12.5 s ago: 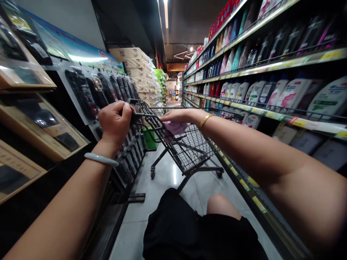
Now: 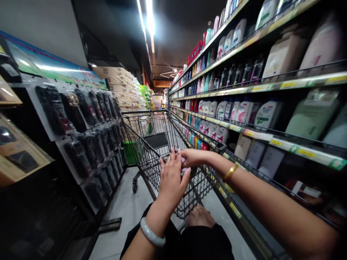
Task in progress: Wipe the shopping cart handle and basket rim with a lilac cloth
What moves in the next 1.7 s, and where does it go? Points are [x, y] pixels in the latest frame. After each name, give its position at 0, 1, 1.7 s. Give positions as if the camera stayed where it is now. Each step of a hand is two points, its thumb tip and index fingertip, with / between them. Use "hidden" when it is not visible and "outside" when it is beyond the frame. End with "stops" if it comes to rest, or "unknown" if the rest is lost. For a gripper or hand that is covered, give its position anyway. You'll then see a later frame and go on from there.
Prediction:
lilac cloth: [182, 163] [175, 161] [175, 159]
left hand: [187, 169]/[181, 152] [170, 170]/[176, 157] [168, 171]/[171, 155]
right hand: [182, 170]/[176, 167] [175, 168]/[172, 168] [172, 162]/[168, 155]

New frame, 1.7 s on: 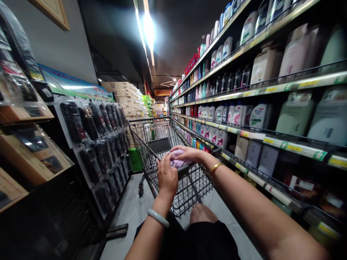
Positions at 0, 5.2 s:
black wire shopping cart: [170, 162] [180, 154]
lilac cloth: [177, 157] [200, 162]
left hand: [171, 167]/[173, 154] [202, 161]/[204, 161]
right hand: [175, 160]/[171, 154] [213, 156]/[208, 155]

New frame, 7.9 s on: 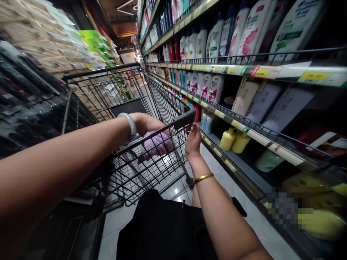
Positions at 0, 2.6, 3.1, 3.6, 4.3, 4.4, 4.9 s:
black wire shopping cart: [138, 130] [139, 128] [141, 124] [150, 128] [140, 131] [138, 132] [137, 128]
lilac cloth: hidden [177, 111] [174, 126] [205, 117] [181, 132] [188, 128] [186, 132]
right hand: [196, 125]/[187, 127] [197, 124]/[186, 128] [193, 123]/[185, 124] [193, 133]/[213, 113] [176, 141]/[176, 133] [183, 136]/[185, 127] [178, 136]/[191, 122]

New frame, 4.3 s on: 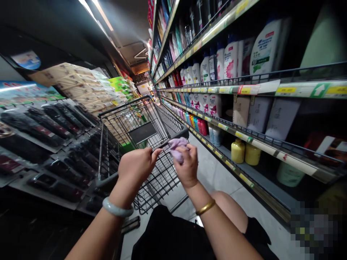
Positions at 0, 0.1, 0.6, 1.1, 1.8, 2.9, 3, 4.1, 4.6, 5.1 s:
black wire shopping cart: [146, 152] [145, 152] [144, 150] [149, 142] [158, 142] [157, 141] [158, 141] [149, 142] [148, 143] [147, 144]
lilac cloth: [178, 149] [184, 145] [182, 149] [171, 162] [175, 155] [199, 148] [175, 161] [172, 169] [182, 159] [180, 157]
left hand: [160, 150]/[148, 160] [161, 149]/[149, 160] [178, 146]/[163, 151] [181, 137]/[167, 145] [172, 137]/[167, 143] [167, 138]/[162, 144] [167, 138]/[161, 144] [149, 143]/[144, 152] [141, 144]/[140, 147] [165, 132]/[161, 140]
right hand: [176, 157]/[174, 150] [181, 152]/[182, 145] [176, 153]/[184, 141] [168, 162]/[172, 153] [172, 159]/[174, 147] [196, 151]/[198, 143] [172, 167]/[171, 160] [174, 174]/[168, 168] [180, 161]/[181, 156] [179, 154]/[180, 150]

